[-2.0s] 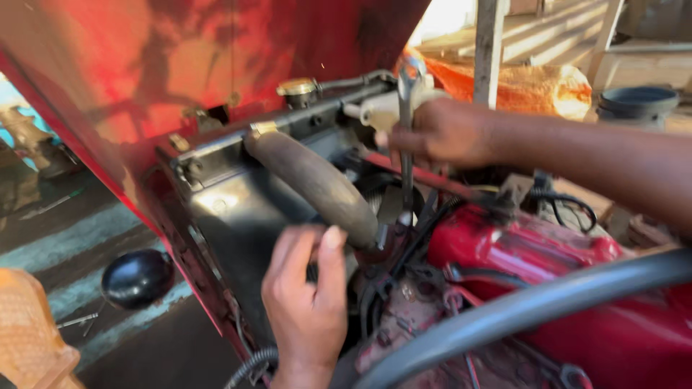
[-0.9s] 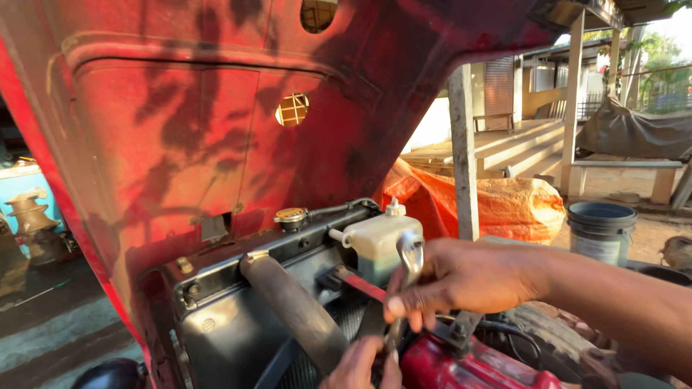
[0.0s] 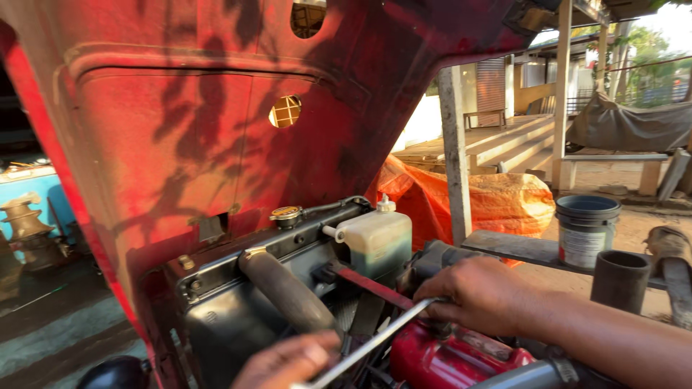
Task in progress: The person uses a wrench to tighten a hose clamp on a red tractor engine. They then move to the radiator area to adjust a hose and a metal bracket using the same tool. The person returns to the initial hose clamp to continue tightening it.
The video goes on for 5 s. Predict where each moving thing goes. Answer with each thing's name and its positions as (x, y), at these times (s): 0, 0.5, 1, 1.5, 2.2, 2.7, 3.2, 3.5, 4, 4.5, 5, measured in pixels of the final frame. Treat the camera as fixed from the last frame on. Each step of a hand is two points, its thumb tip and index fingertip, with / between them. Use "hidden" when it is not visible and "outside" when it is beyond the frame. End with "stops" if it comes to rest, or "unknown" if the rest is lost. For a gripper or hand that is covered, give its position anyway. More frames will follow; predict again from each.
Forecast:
silver double-ended ring wrench: (368, 348) (357, 323) (372, 326) (392, 359) outside (429, 387) (457, 274) (510, 284) (502, 298) (515, 299) (502, 299)
left hand: (316, 358)/(336, 345) (311, 304)/(306, 301) (339, 349)/(314, 356) outside outside outside (435, 363)/(426, 329) (423, 328)/(415, 291) (437, 329)/(430, 303) (460, 323)/(436, 291) (456, 323)/(432, 304)
right hand: (427, 315)/(412, 299) (431, 328)/(415, 306) (433, 311)/(427, 292) (442, 326)/(430, 306) (409, 312)/(426, 307) (422, 314)/(441, 300) (422, 220)/(419, 239) (437, 291)/(454, 298) (449, 298)/(473, 303) (484, 293)/(508, 294) (476, 305)/(510, 306)

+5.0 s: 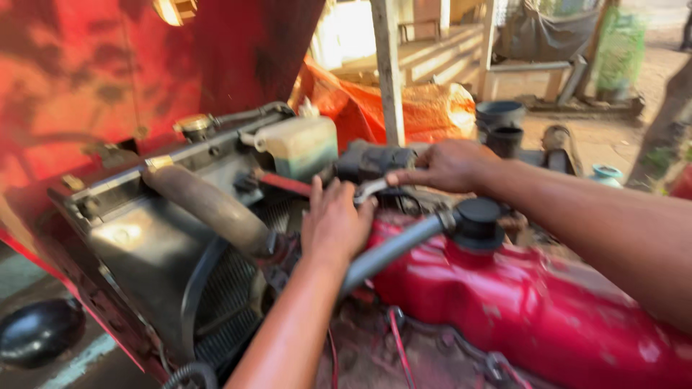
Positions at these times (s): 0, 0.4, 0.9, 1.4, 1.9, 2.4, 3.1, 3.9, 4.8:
silver double-ended ring wrench: (416, 175) (421, 181) (442, 197) (443, 192) (444, 195) (438, 192) (432, 176) (428, 186) (435, 186)
left hand: (375, 201)/(356, 189) (377, 206)/(358, 188) (381, 206)/(357, 187) (382, 200)/(361, 189) (383, 202)/(361, 189) (380, 198)/(360, 182) (381, 185)/(366, 172) (369, 178)/(366, 186) (371, 176)/(367, 180)
right hand: (393, 181)/(425, 183) (401, 174)/(438, 183) (461, 188)/(488, 215) (458, 232)/(488, 194) (458, 231)/(493, 199) (473, 216)/(467, 183) (408, 169)/(436, 186) (413, 178)/(451, 190) (427, 164)/(462, 171)

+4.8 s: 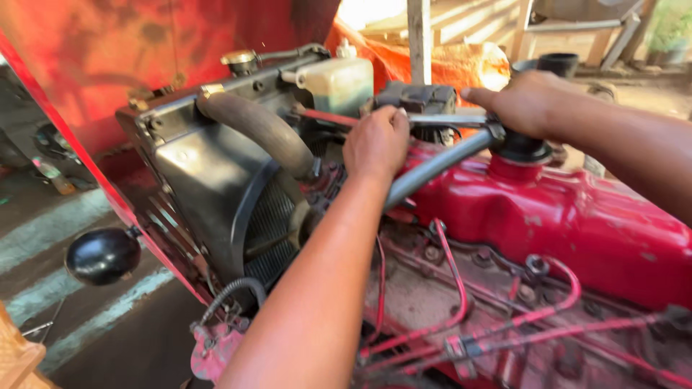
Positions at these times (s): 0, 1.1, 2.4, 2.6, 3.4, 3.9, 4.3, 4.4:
right hand: (459, 96)/(492, 108) (449, 117)/(475, 130) (458, 111)/(484, 128) (448, 98)/(476, 119) (453, 104)/(494, 119) (458, 113)/(478, 123) (461, 115)/(487, 126) (456, 115)/(483, 121)

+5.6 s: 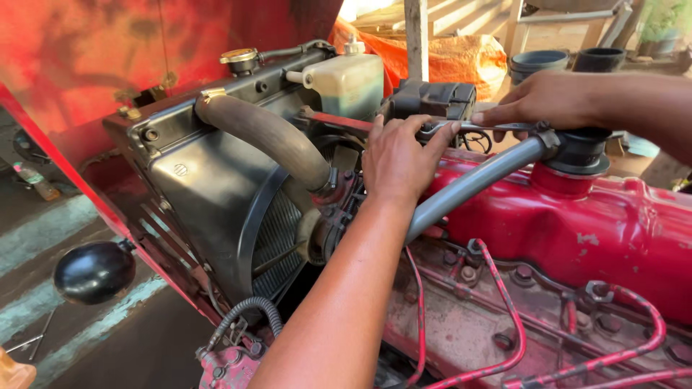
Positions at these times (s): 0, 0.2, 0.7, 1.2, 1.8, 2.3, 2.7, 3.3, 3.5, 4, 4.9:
silver double-ended ring wrench: (500, 128) (509, 126) (511, 121) (514, 116) (297, 186) (274, 305) (210, 348) outside outside (237, 293) (300, 214)
left hand: (458, 127)/(429, 121) (452, 121)/(432, 117) (456, 114)/(435, 113) (443, 109)/(435, 112) (254, 267)/(270, 243) (236, 275)/(257, 266) (217, 310)/(226, 323) (231, 365)/(226, 388) (232, 359)/(231, 379) (161, 274)/(176, 260) (309, 249)/(321, 248)
right hand: (481, 120)/(507, 135) (477, 118)/(517, 131) (560, 96)/(588, 129) (474, 110)/(498, 129) (265, 184)/(286, 192) (272, 250)/(281, 238) (282, 235)/(285, 225) (263, 269)/(267, 256) (260, 271)/(268, 257) (258, 273)/(274, 272) (277, 238)/(317, 229)

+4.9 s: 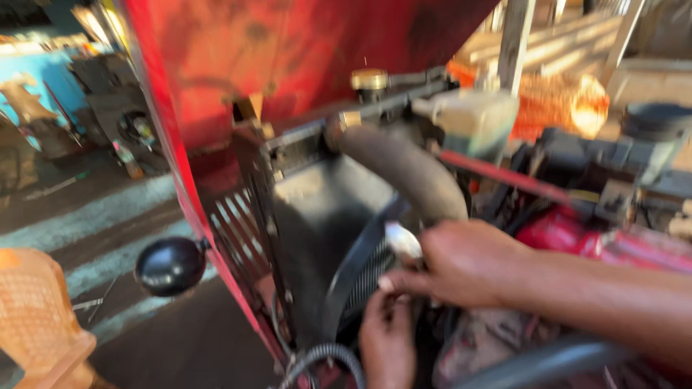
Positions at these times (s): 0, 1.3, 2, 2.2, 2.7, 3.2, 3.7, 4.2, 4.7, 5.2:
silver double-ended ring wrench: (416, 265) (377, 279) (387, 288) (386, 291) (389, 279) (383, 283) (393, 284) (386, 287) (377, 283) (388, 282)
left hand: (397, 294)/(407, 292) (422, 321)/(422, 314) (426, 323)/(424, 309) (429, 329)/(424, 305) (424, 313)/(423, 307) (433, 315)/(431, 302) (429, 326)/(426, 319) (421, 321)/(418, 315) (408, 326)/(406, 330) (410, 330)/(407, 337)
right hand: (390, 292)/(431, 284) (363, 276)/(372, 258) (369, 305)/(374, 288) (370, 303)/(380, 290) (375, 305)/(383, 288) (371, 301)/(382, 285) (381, 294)/(398, 288) (377, 300)/(401, 289) (365, 289)/(394, 286) (374, 286)/(396, 282)

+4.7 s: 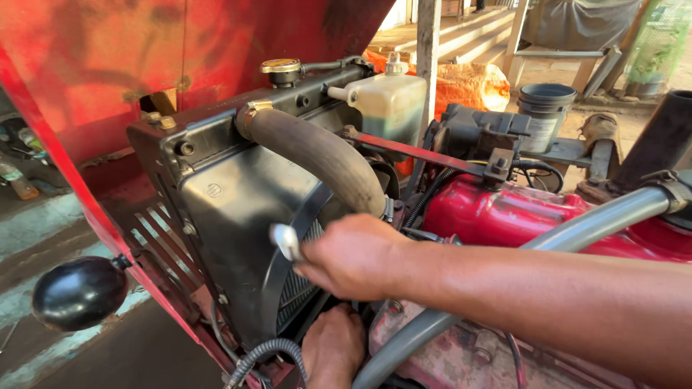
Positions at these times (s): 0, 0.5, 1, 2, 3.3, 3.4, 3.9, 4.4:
silver double-ended ring wrench: (314, 270) (324, 268) (330, 271) (322, 267) (334, 253) (343, 226) (533, 250) outside
left hand: (353, 312)/(353, 317) (355, 315)/(354, 324) (366, 317)/(364, 311) (375, 324)/(371, 320) (370, 331)/(365, 321) (366, 323)/(360, 315) (313, 250)/(358, 241) outside
right hand: (302, 276)/(331, 271) (310, 272)/(333, 267) (304, 267)/(338, 266) (300, 277)/(332, 268) (307, 262)/(344, 265) (317, 231)/(343, 243) (604, 179)/(519, 226) unknown

